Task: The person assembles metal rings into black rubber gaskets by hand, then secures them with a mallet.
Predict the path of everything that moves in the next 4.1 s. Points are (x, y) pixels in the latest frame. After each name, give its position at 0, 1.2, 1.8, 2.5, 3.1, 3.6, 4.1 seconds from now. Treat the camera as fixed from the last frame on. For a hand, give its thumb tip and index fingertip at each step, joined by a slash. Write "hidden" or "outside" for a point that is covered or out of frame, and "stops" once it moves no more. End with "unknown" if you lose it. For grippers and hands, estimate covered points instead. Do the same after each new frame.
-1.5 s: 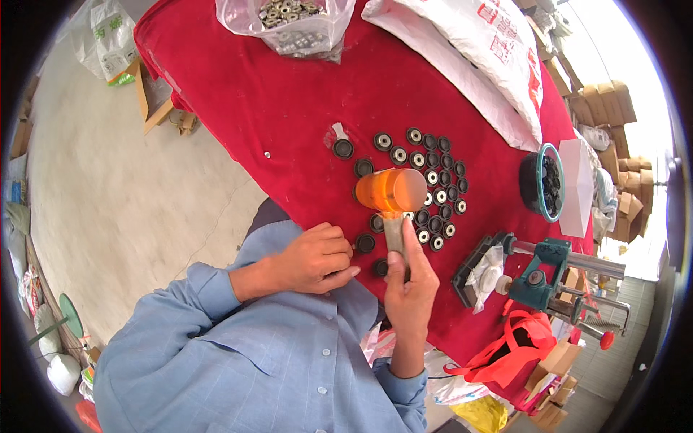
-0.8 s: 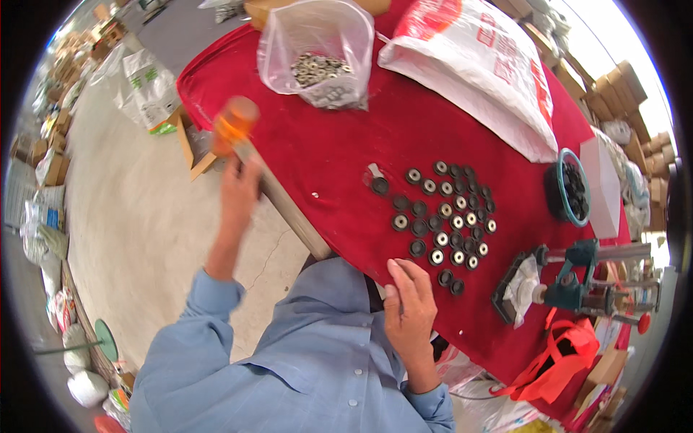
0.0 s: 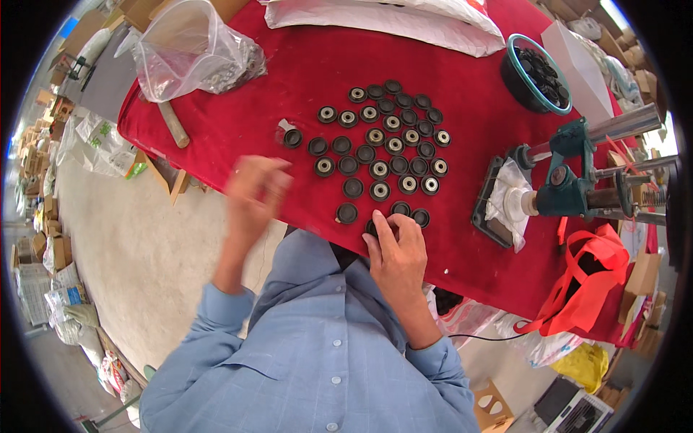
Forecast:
black rubber cap: (375, 227) (380, 188) stops
black rubber cap: (346, 214) (308, 165) (324, 166) (325, 172) (334, 179) (330, 173) (330, 173)
black rubber cap: (420, 218) (420, 218) (420, 218) (423, 223) (432, 219) (433, 184) (431, 187)
left hand: (278, 173)/(277, 162) (313, 175)/(311, 161) (324, 184)/(325, 169) (311, 189)/(322, 171) (319, 204)/(333, 182) (353, 201)/(355, 179) (382, 209)/(382, 185)
right hand: (367, 239)/(377, 216) (380, 213)/(379, 196) (429, 220)/(431, 193) (412, 228)/(423, 208) (428, 222)/(434, 207) (439, 194)/(440, 177) (442, 206)/(436, 181)

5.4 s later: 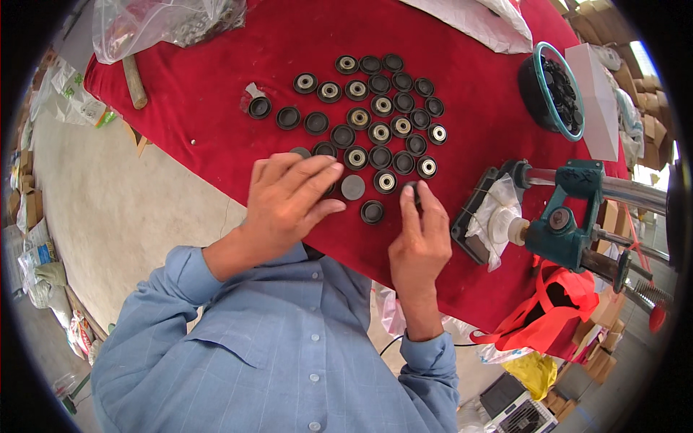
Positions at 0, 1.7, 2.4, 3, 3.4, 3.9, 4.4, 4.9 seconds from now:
black rubber cap: (330, 186) (361, 154) (360, 159) stops
black rubber cap: (371, 212) (385, 183) stops
black rubber cap: (403, 162) (403, 162) (410, 167) (411, 172) (430, 172) stops
black rubber cap: (342, 136) (342, 136) (342, 136) (343, 138) (340, 143) (343, 121) (366, 115) (359, 126)
left hand: (335, 206)/(339, 172) (341, 173)/(360, 157) (335, 183)/(354, 166) (337, 154)/(350, 133) (337, 154)/(344, 130) (338, 130)/(347, 110) (356, 130)/(366, 118) (343, 148)/(354, 134)
right hand: (410, 218)/(411, 189) (384, 211)/(385, 194) (405, 178)/(410, 158) (409, 178)/(414, 160) (440, 177)/(444, 166) (431, 205)/(430, 175) (437, 178)/(438, 161) (380, 164)/(397, 150)

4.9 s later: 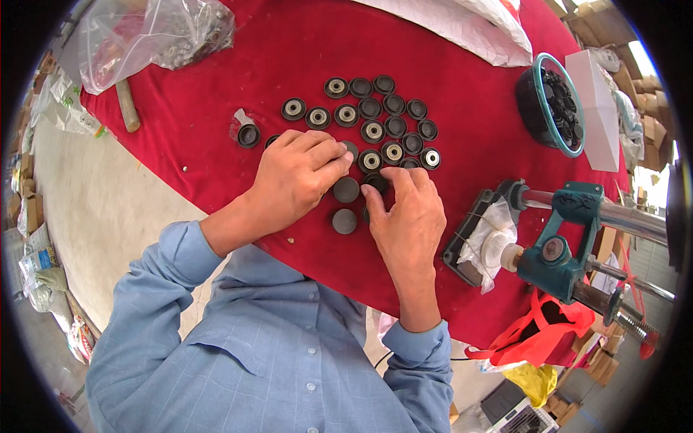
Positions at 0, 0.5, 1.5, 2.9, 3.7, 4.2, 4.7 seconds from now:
black rubber cap: (375, 183) (376, 152) (371, 165) stops
black rubber cap: (409, 166) (411, 167) (413, 169) (433, 156) stops
black rubber cap: (304, 153) (304, 153) (304, 153) (299, 151) (299, 107) (296, 111) (296, 113)
black rubber cap: (428, 130) (428, 130) (428, 130) (428, 130) (436, 134) (400, 148) (399, 153)
black rubber cap: (273, 143) (273, 143) (277, 147) hidden (280, 157) stops
left hand: (332, 173)/(342, 159) (329, 182)/(347, 163) (272, 145)/(272, 129) (305, 159)/(308, 141) (291, 118)/(296, 107) (280, 134)/(297, 119) (279, 134)/(296, 120)
right hand: (370, 188)/(387, 174) (381, 164)/(382, 152) (411, 173)/(426, 164) (440, 152)/(450, 127) (435, 135)/(443, 123) (401, 157)/(403, 145) (398, 177)/(395, 156)

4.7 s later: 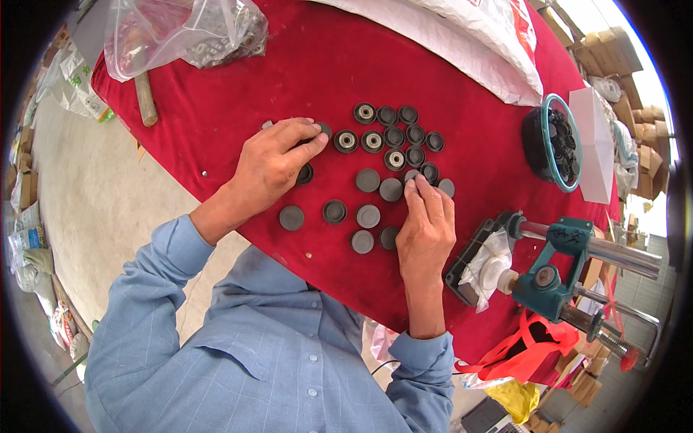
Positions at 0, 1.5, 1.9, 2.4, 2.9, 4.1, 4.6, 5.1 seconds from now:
black rubber cap: (415, 156) (392, 160) stops
black rubber cap: (303, 173) (304, 177) (303, 176) (351, 136) (348, 141) stops
black rubber cap: (393, 136) (393, 136) (393, 136) (393, 136) (397, 138) (369, 141) stops
left hand: (302, 150)/(322, 139) (309, 191)/(310, 170) (314, 188)/(315, 168) (346, 145)/(353, 133) (341, 165)/(350, 147) (325, 167)/(347, 150) (314, 149)/(340, 133) (286, 128)/(302, 101)
right hand: (411, 202)/(410, 182) (401, 168)/(399, 160) (394, 186)/(394, 167) (394, 181)/(392, 164) (397, 143)/(408, 127) (375, 168)/(372, 145) (391, 122)/(389, 96) (385, 109)/(380, 98)

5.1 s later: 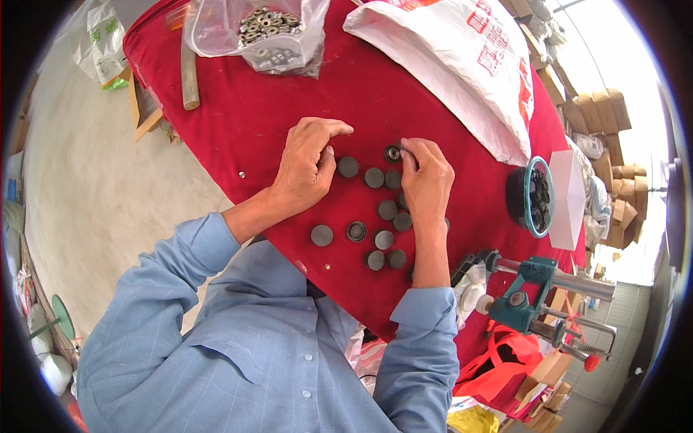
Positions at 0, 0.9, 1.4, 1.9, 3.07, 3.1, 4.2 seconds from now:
black rubber cap: hidden (312, 168) (319, 186) hidden hidden hidden hidden
black rubber cap: (356, 231) (356, 231) (356, 231) (353, 227) (402, 129) (405, 130) hidden
bunch of black rubber caps: (428, 175) (428, 175) (428, 175) (446, 196) (423, 164) (423, 165) (542, 199)
left hand: (325, 150)/(349, 131) (316, 183)/(321, 158) (322, 193)/(333, 183) (344, 234)/(351, 213) (411, 142)/(405, 136) (415, 142)/(408, 136) (330, 228)/(344, 154)
right hand: (407, 152)/(405, 142) (399, 179)/(396, 148) (470, 189)/(474, 171) (432, 199)/(444, 186) (409, 166)/(425, 153) (410, 167)/(425, 154) (552, 212)/(543, 203)

